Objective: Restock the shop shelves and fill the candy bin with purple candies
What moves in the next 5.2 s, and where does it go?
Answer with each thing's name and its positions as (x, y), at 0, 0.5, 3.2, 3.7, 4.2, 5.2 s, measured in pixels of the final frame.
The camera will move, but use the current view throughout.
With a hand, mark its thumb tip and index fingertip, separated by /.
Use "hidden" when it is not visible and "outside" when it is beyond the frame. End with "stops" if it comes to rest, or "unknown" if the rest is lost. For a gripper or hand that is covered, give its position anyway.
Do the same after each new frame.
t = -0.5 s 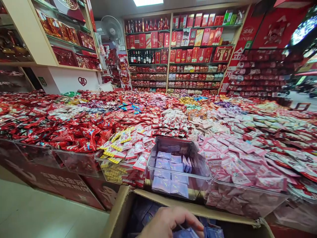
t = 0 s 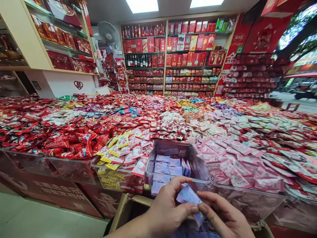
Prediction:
purple candy packet: (191, 200) (205, 160) hidden hidden hidden hidden
purple candy packet: hidden hidden hidden hidden (204, 237) outside
left hand: (199, 210)/(194, 184) (199, 237)/(206, 224) outside outside outside/(206, 209) outside/(207, 211)
right hand: (201, 207)/(194, 194) (206, 161)/(207, 161) unknown

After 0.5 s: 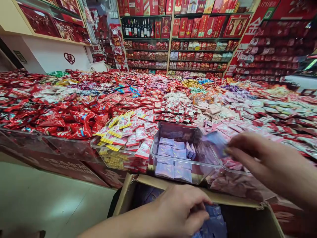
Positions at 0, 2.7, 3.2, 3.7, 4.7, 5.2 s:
purple candy packet: hidden hidden hidden (210, 218) (214, 227) (207, 154)
left hand: (206, 219)/(212, 206) (190, 235)/(196, 225) (195, 236)/(198, 227) (213, 222)/(213, 192) outside/(215, 195) outside/(213, 203)

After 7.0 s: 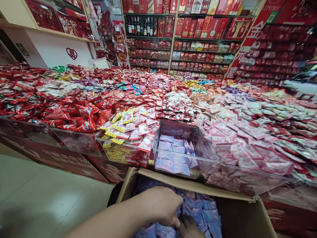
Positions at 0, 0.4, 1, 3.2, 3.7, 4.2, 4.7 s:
purple candy packet: hidden hidden (211, 212) hidden (178, 142) (170, 140) hidden
left hand: (183, 232)/(178, 208) outside/(187, 207) (209, 210)/(207, 185) (208, 229)/(213, 218) outside/(201, 231) outside/(201, 230) (196, 237)/(200, 234)

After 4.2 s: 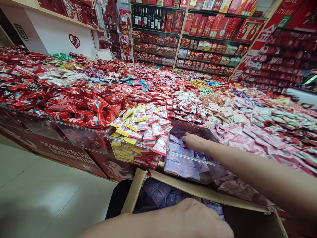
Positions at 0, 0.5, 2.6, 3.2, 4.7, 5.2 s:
purple candy packet: hidden hidden hidden outside (210, 155) (206, 154)
purple candy packet: hidden hidden hidden (219, 202) (230, 237) outside
purple candy packet: hidden hidden hidden hidden (218, 220) (223, 227)
left hand: outside outside outside/(190, 219) (233, 216)/(222, 209) outside/(232, 225) outside/(234, 228)
right hand: (187, 143)/(184, 143) (176, 143)/(168, 142) (198, 237)/(189, 222) (235, 230)/(233, 224) (212, 155)/(203, 147) (200, 152)/(196, 147)

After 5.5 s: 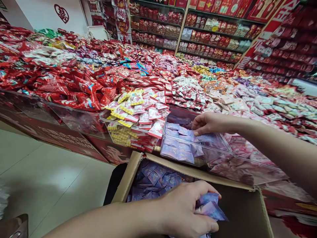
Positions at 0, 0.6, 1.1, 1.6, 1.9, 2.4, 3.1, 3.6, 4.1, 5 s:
purple candy packet: (202, 139) (202, 153) (204, 155) (200, 155) stops
purple candy packet: (213, 212) (212, 211) (211, 209) (211, 208) (206, 197) (206, 194) (205, 165) (228, 124) hidden hidden
purple candy packet: (209, 198) (208, 199) (208, 198) (208, 196) (202, 186) (200, 184) (190, 161) (201, 185) (203, 194) (202, 192)
left hand: (221, 233)/(218, 200) (219, 231)/(219, 200) (218, 229)/(220, 200) (218, 229)/(218, 198) (214, 218)/(210, 190) (213, 214)/(210, 189) (214, 181)/(193, 150) (212, 195)/(206, 170) (215, 215)/(213, 182) (204, 205)/(208, 177)
right hand: (195, 137)/(194, 134) (193, 156)/(200, 148) (191, 158)/(199, 152) (195, 144)/(197, 143) (193, 142)/(187, 141) (198, 145)/(192, 143) (210, 166)/(211, 174) (233, 125)/(231, 121) unknown

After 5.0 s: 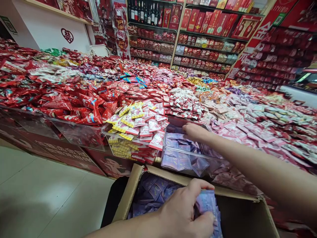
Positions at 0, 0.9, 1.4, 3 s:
purple candy packet: (207, 206) (209, 193) (219, 201) hidden
left hand: (210, 221)/(211, 190) (220, 202)/(205, 174) (221, 207)/(210, 189) (215, 197)/(208, 186)
right hand: (185, 135)/(184, 133) (215, 194)/(212, 195) (223, 193)/(217, 185) unknown

